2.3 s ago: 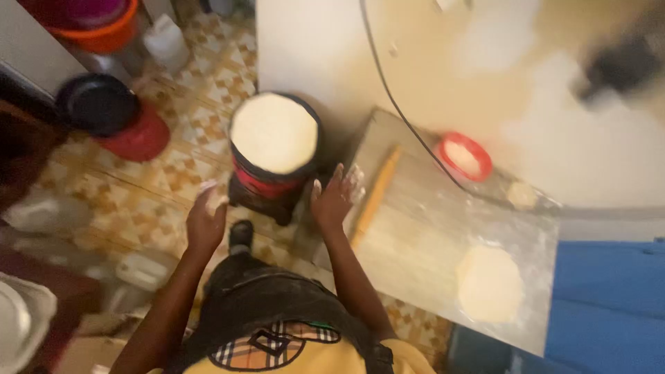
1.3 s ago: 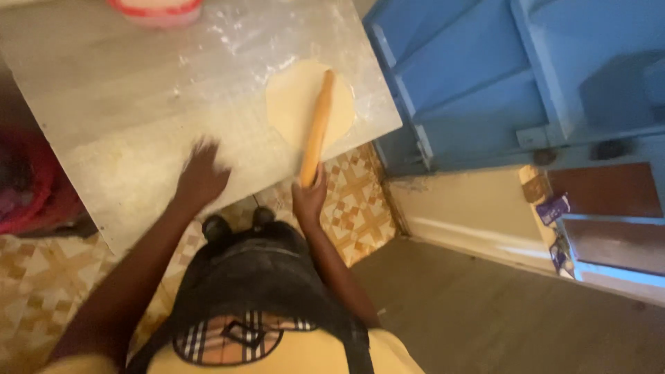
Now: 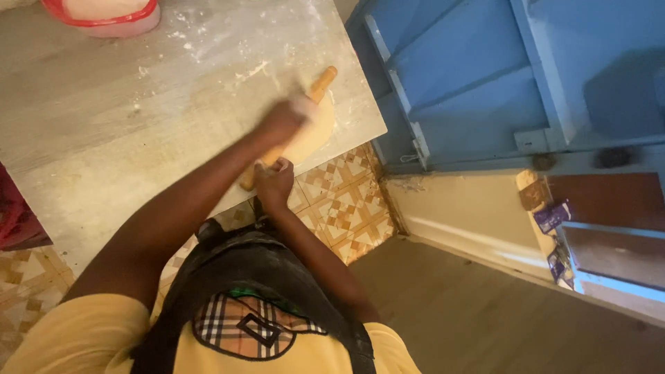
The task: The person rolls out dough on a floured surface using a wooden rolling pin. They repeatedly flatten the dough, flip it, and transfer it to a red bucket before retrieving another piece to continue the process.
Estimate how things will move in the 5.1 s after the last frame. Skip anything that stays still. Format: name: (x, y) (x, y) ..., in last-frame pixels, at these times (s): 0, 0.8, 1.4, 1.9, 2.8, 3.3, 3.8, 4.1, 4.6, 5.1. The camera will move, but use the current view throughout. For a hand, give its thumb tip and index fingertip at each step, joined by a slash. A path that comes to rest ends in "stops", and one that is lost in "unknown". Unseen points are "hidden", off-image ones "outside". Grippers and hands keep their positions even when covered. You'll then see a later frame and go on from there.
wooden rolling pin: (288, 129) (280, 137) (203, 156) (62, 209) (328, 57) (343, 36) (341, 39) (340, 42) stops
large rolled dough round: (310, 127) (299, 129) (210, 129) (121, 173) (133, 172) stops
small dough piece: outside outside outside outside outside outside outside (257, 66) (267, 64) (272, 72)
left hand: (300, 118)/(296, 100) (265, 154)/(268, 139) (162, 165)/(165, 151) (60, 226)/(83, 207) (234, 80)/(206, 68) outside outside (277, 89)/(264, 72) (265, 63)/(240, 46) (264, 68)/(253, 67)
right hand: (252, 165)/(273, 162) (248, 168)/(252, 172) (218, 214)/(212, 202) (165, 258)/(153, 224) (338, 119)/(353, 104) (350, 94)/(363, 89) (350, 100)/(364, 92) (354, 106)/(366, 95) stops

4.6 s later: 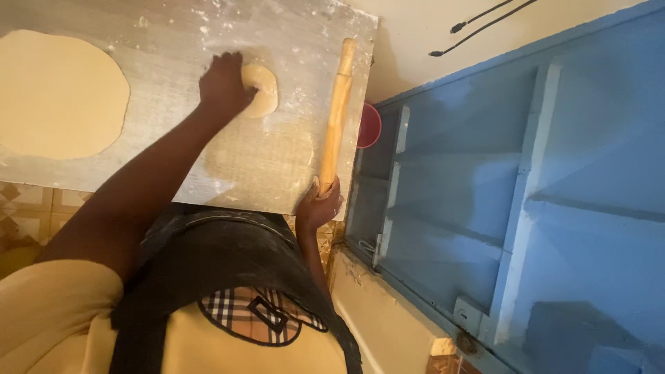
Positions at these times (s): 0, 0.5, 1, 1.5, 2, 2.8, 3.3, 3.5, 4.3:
wooden rolling pin: (336, 119) (334, 122) (333, 120) (337, 121) (306, 116) (250, 142) (247, 115) (242, 148) (244, 146)
small dough piece: (257, 90) (256, 101) (182, 31) (293, 105) (266, 152) stops
left hand: (255, 89)/(240, 59) (252, 92)/(241, 84) (189, 23)/(141, 12) (288, 129)/(297, 122) (229, 145)/(234, 141) (214, 126)/(198, 84) (207, 67)/(198, 37) (208, 148)/(201, 115) (207, 134)/(203, 99)
right hand: (318, 187)/(338, 178) (316, 187)/(336, 178) (313, 182)/(334, 177) (316, 181)/(335, 177) (303, 183)/(323, 174) (299, 161)/(312, 137) (306, 109)/(319, 90) (292, 174)/(311, 149) (304, 150)/(317, 131)

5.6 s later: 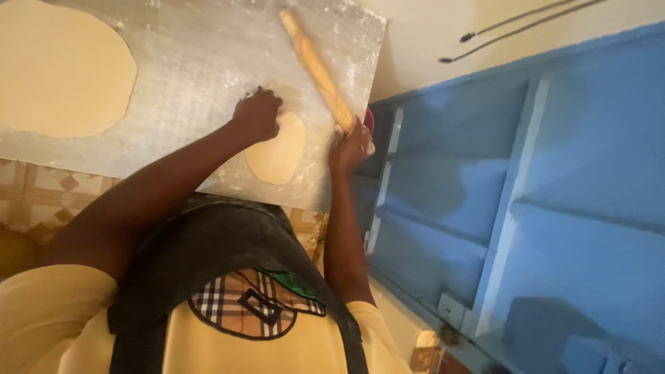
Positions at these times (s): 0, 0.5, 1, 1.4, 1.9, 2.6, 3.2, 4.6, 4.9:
small dough piece: (275, 148) (275, 158) (162, 154) (83, 190) (109, 175) (285, 141) (273, 157) stops
left hand: (279, 128)/(281, 108) (280, 133)/(276, 116) (132, 150)/(137, 135) (40, 189)/(43, 170) (84, 164)/(95, 150) (245, 140)/(264, 133) outside outside outside
right hand: (338, 131)/(356, 117) (304, 93)/(319, 74) outside outside (275, 100)/(271, 91) (281, 170)/(285, 157) (12, 115)/outside outside outside

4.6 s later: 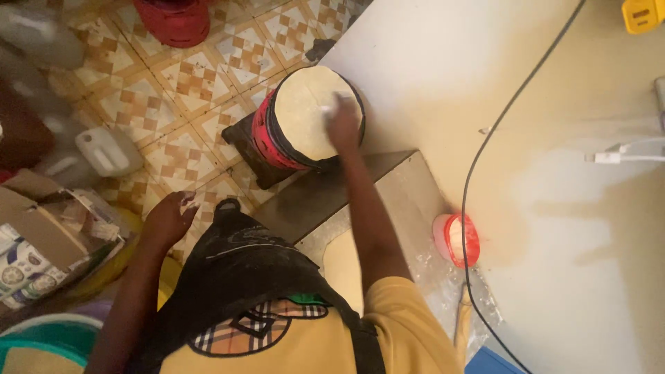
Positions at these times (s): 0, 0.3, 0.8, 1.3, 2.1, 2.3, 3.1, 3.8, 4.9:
wooden rolling pin: (462, 327) (462, 327) (462, 327) (458, 329) (424, 356) (414, 371) outside (400, 373) outside
partly cooked flatbread: (317, 112) (317, 113) (326, 130) hidden hidden hidden hidden hidden hidden
left hand: (195, 206)/(193, 194) (197, 204)/(195, 192) (239, 239)/(234, 228) (332, 336)/(333, 329) (426, 352)/(439, 330) (407, 369)/(426, 358) outside/(414, 373) (394, 373)/(404, 365) outside
right hand: (327, 112)/(338, 94) (300, 120)/(311, 100) (384, 243)/(389, 233) (452, 359)/(457, 360) outside outside outside outside outside

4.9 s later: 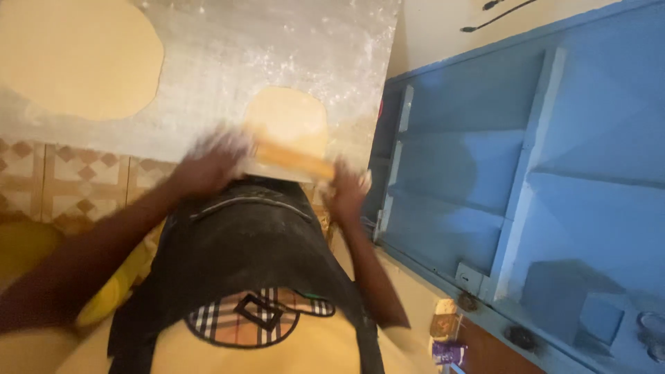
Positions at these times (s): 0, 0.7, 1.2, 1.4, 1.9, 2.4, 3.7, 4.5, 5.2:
wooden rolling pin: (289, 159) (281, 167) (305, 124) (316, 101) (300, 140) (349, 123) (220, 99) (337, 129) (355, 141)
small dough piece: (286, 125) (286, 125) (286, 125) (286, 125) (286, 125) (290, 131) (225, 70) (311, 109) (313, 115)
left hand: (252, 171)/(256, 140) (242, 167)/(248, 147) (272, 100)/(276, 72) (286, 53)/(287, 22) (262, 126)/(267, 111) (301, 104)/(305, 82) (221, 97)/(201, 63) (301, 171)/(310, 150) (312, 149)/(319, 125)
right hand: (326, 183)/(339, 159) (313, 190)/(328, 171) (355, 136)/(371, 116) (370, 104)/(385, 89) (330, 170)/(347, 150) (338, 167)/(356, 165) (209, 154)/(207, 130) (298, 167)/(327, 158) (334, 193)/(358, 179)

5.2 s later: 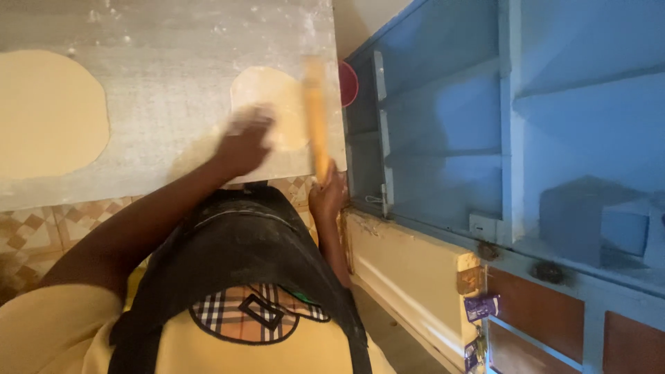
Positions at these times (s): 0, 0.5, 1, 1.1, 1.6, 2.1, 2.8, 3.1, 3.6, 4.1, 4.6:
wooden rolling pin: (317, 123) (289, 113) (272, 135) (282, 123) (237, 132) (246, 122) (118, 174) outside outside outside outside
left hand: (274, 144)/(274, 118) (266, 78)/(274, 45) (232, 116)/(241, 106) (252, 96)/(255, 91) (209, 102)/(225, 82) (235, 88)/(251, 71) (64, 212)/(41, 187) outside outside outside outside
right hand: (313, 181)/(332, 160) (333, 129)/(350, 110) (309, 170)/(317, 155) (310, 166)/(323, 152) (257, 184)/(273, 162) (244, 179)/(267, 160) (200, 170)/(197, 145) outside outside outside outside

